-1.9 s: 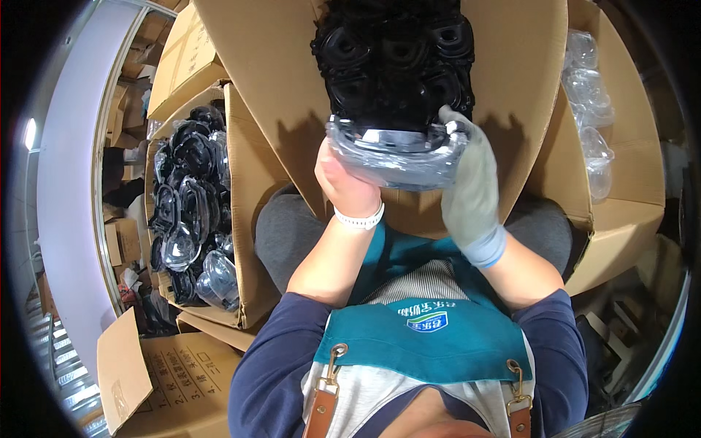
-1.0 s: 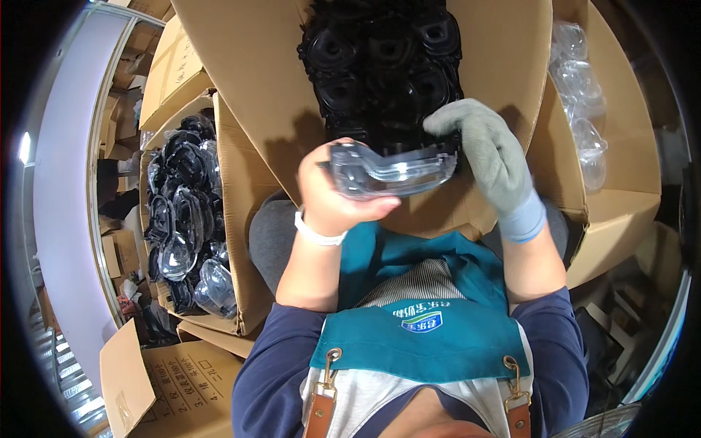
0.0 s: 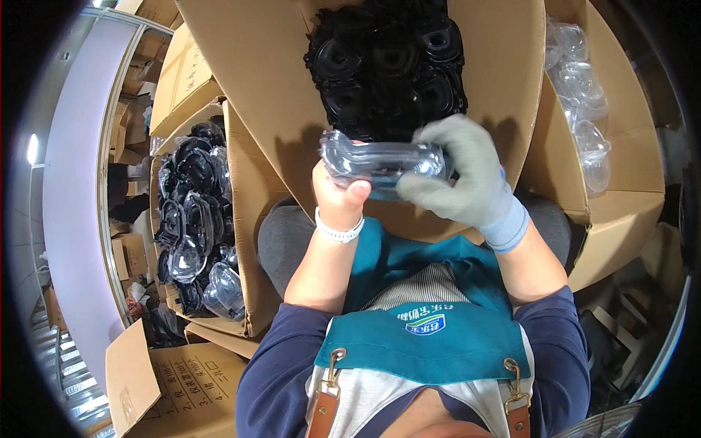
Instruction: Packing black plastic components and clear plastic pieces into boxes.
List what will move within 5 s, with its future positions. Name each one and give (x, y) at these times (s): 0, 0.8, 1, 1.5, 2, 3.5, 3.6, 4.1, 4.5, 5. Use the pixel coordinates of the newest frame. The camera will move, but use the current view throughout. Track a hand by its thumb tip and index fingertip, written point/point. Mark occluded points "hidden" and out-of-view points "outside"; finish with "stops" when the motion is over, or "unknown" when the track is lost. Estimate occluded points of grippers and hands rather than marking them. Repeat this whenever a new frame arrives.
black housing with clear cover fitted: (383, 162) (378, 189) (379, 189) (414, 165) (423, 188) (346, 247) (354, 247) (360, 244) (379, 243) (314, 223)
left hand: (363, 188)/(362, 143) (367, 197)/(340, 158) (361, 183)/(345, 154) (397, 191)/(378, 155) (413, 230)/(390, 191) (324, 299)/(312, 285) (335, 283)/(313, 259) (349, 269)/(311, 226) (393, 273)/(357, 228) (240, 237)/(269, 202)
right hand: (400, 195)/(417, 158) (388, 220)/(409, 196) (386, 212)/(412, 198) (435, 165)/(449, 161) (458, 157)/(464, 158) (386, 254)/(361, 190) (387, 259)/(364, 198) (384, 251)/(367, 218) (384, 246)/(366, 208) (379, 256)/(371, 162)

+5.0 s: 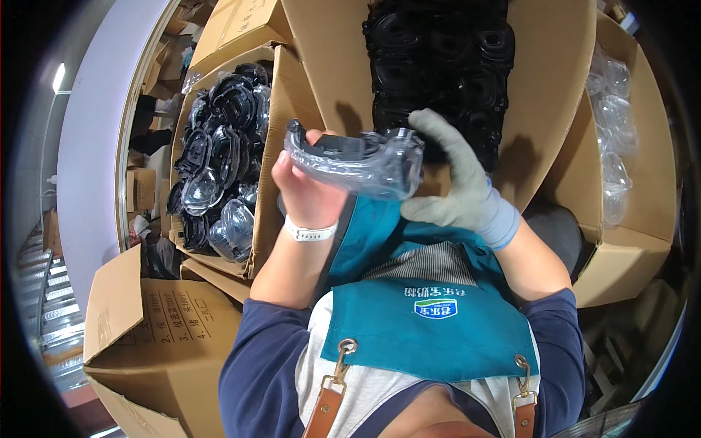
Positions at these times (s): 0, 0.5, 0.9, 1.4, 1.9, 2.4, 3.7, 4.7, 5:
black housing with clear cover fitted: (356, 162) (386, 190) (367, 178) (202, 157) (153, 188) hidden hidden hidden hidden
black plastic housing: hidden hidden hidden hidden hidden hidden (375, 125) (386, 114) (374, 115)
left hand: (279, 159)/(316, 134) (355, 144)/(369, 154) (341, 141)/(360, 160) (183, 176)/(203, 150) (138, 196)/(149, 199) (285, 138)/(280, 124) (353, 122)/(375, 119) (369, 113)/(384, 124) (363, 115)/(376, 122)
right hand: (409, 211)/(422, 121) (401, 248)/(389, 181) (528, 147)/(416, 124) (473, 122)/(434, 119) (450, 125)/(414, 124) (528, 100)/(484, 83) (629, 107)/(648, 128) (552, 83)/(544, 68) (562, 83)/(554, 76)

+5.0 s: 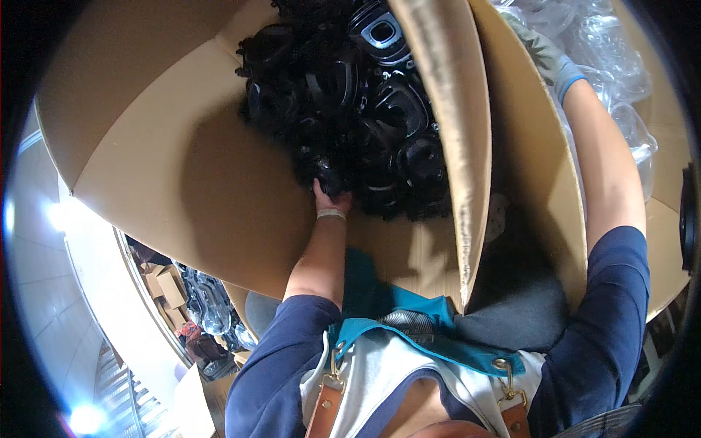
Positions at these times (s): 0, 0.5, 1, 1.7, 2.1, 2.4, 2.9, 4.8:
black plastic housing: (324, 171) (371, 185) (332, 192) (376, 335) (397, 334) (378, 340) (309, 353) (334, 309)
clear plastic cover: hidden hidden hidden (421, 174) (419, 179) (398, 180) (348, 344) (423, 229)
stack of clear plastic covers: hidden (583, 41) outside (372, 269) (369, 286) stops
left hand: (312, 179)/(331, 174) (363, 189)/(356, 187) (362, 211)/(344, 194) (370, 359)/(353, 344) (396, 354)/(400, 321) (377, 362)/(380, 318) (312, 381)/(304, 306) (313, 282)/(336, 288)
right hand: (513, 28)/(498, 20) (617, 24)/outside (432, 309)/(396, 259) (410, 186)/(448, 159) (406, 196)/(430, 151) (388, 200)/(420, 152) (351, 364)/(364, 334) (438, 216)/(444, 187)

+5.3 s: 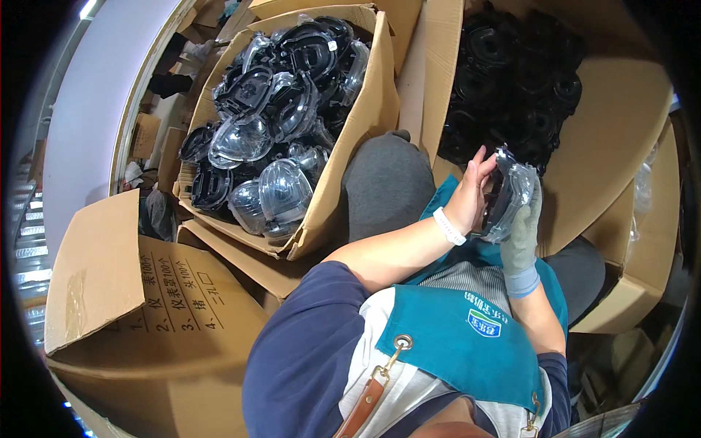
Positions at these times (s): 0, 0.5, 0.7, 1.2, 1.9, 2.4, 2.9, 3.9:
black plastic housing: (495, 197) (538, 184) (551, 193) (558, 187) (536, 188) (559, 188) (559, 189) (606, 235)
clear plastic cover: (515, 197) (550, 194) (547, 197) (544, 192) (525, 194) (549, 182) (528, 192) (559, 239)
left hand: (467, 160)/(497, 154) (505, 197)/(506, 155) (510, 210)/(512, 167) (508, 209)/(512, 169) (508, 199)/(506, 159) (501, 195)/(500, 163) (483, 195)/(470, 159) (504, 264)/(502, 231)
right hand: (521, 208)/(530, 173) (509, 215)/(540, 173) (512, 213)/(535, 173) (515, 212)/(537, 173) (508, 205)/(522, 172) (520, 198)/(548, 173) (527, 202)/(535, 182) (553, 239)/(545, 243)

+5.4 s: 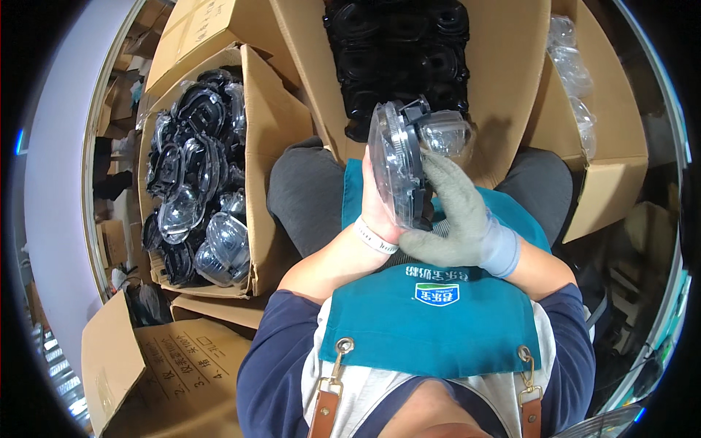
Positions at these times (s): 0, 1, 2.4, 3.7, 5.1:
black plastic housing: (407, 164) (442, 254) (169, 175) stops
clear plastic cover: (391, 164) hidden (164, 175) stops
black plastic housing: hidden (383, 120) (369, 124) (441, 79) (445, 88)
clear plastic cover: hidden hidden (497, 83) (455, 104) (436, 116)
left hand: (364, 144)/(408, 142) (417, 285)/(407, 268) (389, 143)/(377, 132) (450, 119)/(411, 68) (425, 110)/(426, 66)
right hand: (404, 239)/(416, 158) (437, 280)/(452, 254) (522, 68)/(503, 50) (458, 133)/(465, 75) (469, 92)/(455, 79)

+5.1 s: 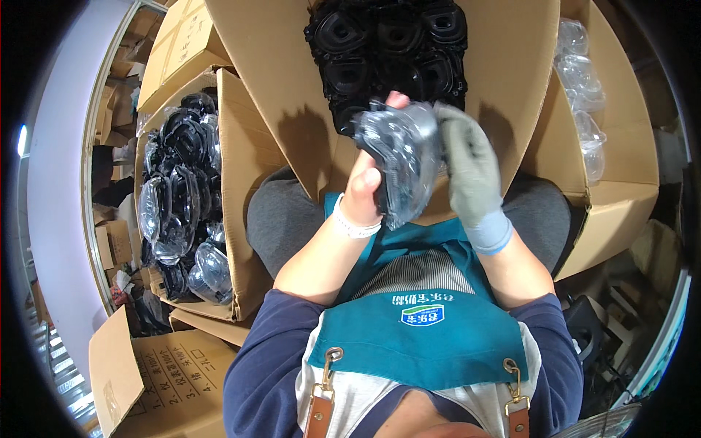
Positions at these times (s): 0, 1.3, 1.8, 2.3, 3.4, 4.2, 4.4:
black plastic housing: (389, 162) (428, 161) (362, 268) (376, 298) (379, 336) (382, 317) (383, 314)
clear plastic cover: (405, 162) (425, 169) (360, 276) (373, 306) (375, 344) (379, 323) (379, 321)
left hand: (377, 174)/(399, 97) (406, 175)/(362, 121) (367, 303)/(352, 266) (371, 332)/(363, 295) (360, 361)/(366, 325) (371, 345)/(377, 310) (370, 346)/(378, 306)
right hand: (449, 129)/(436, 109) (465, 146)/(458, 159) (435, 261)/(424, 244) (415, 309)/(424, 305) (403, 370)/(420, 346) (420, 341)/(428, 327) (414, 337)/(430, 328)

